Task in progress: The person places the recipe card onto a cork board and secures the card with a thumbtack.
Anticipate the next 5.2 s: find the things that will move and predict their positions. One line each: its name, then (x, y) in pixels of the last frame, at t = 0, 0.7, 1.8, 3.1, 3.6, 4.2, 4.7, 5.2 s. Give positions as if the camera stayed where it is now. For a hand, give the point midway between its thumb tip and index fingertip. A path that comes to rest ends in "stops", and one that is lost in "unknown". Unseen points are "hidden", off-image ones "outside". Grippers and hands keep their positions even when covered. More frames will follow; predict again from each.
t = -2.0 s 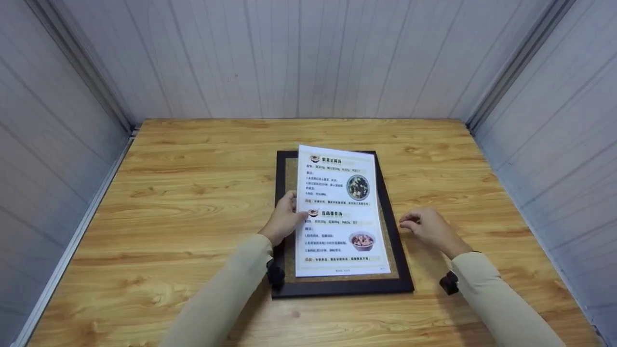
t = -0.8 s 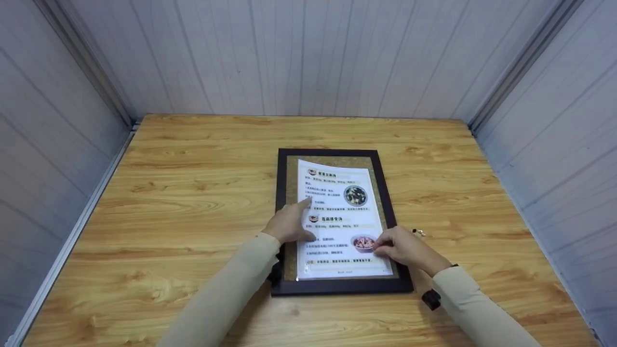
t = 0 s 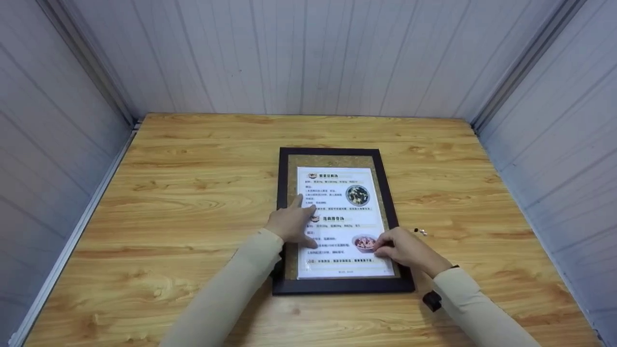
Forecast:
right hand: (371, 251) (373, 254) (372, 254) (379, 249) (417, 221) (410, 229) (403, 229) (361, 237)

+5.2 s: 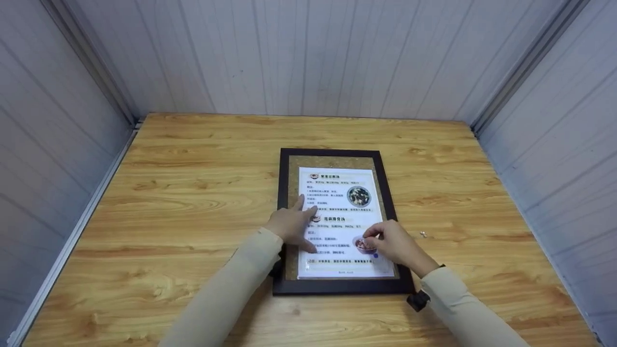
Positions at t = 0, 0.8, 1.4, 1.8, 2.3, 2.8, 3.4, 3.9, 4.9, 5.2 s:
right hand: (362, 238) (308, 252) (304, 258) (304, 260) (306, 260) (306, 261) (308, 258) (308, 257) (329, 240) (364, 226)

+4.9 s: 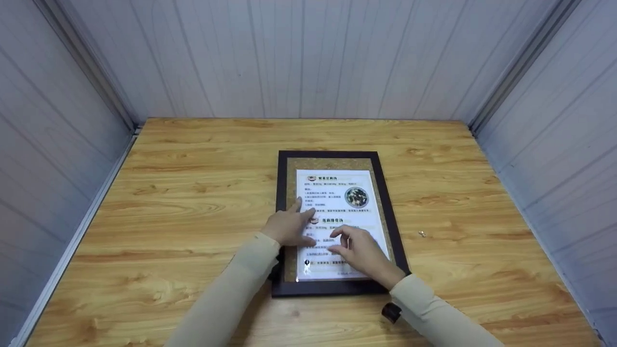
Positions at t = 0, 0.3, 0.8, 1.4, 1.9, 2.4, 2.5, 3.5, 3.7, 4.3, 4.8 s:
metallic thumbtack: hidden hidden hidden hidden hidden hidden hidden (383, 194) (381, 190) (372, 179) hidden
right hand: (327, 241) (361, 226) (412, 222) (415, 227) (415, 216) (408, 212) (407, 210) (381, 191) (379, 188) (369, 179) (366, 175)

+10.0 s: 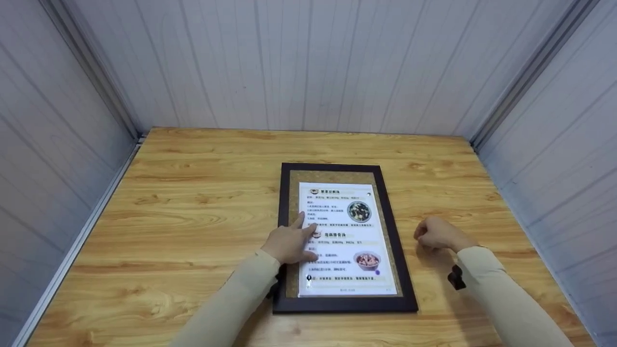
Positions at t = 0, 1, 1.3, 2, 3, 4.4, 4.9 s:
metallic thumbtack: hidden (359, 210) (348, 202) (320, 192) hidden hidden hidden
right hand: (415, 240) (358, 210) (345, 201) (318, 190) (309, 189) stops

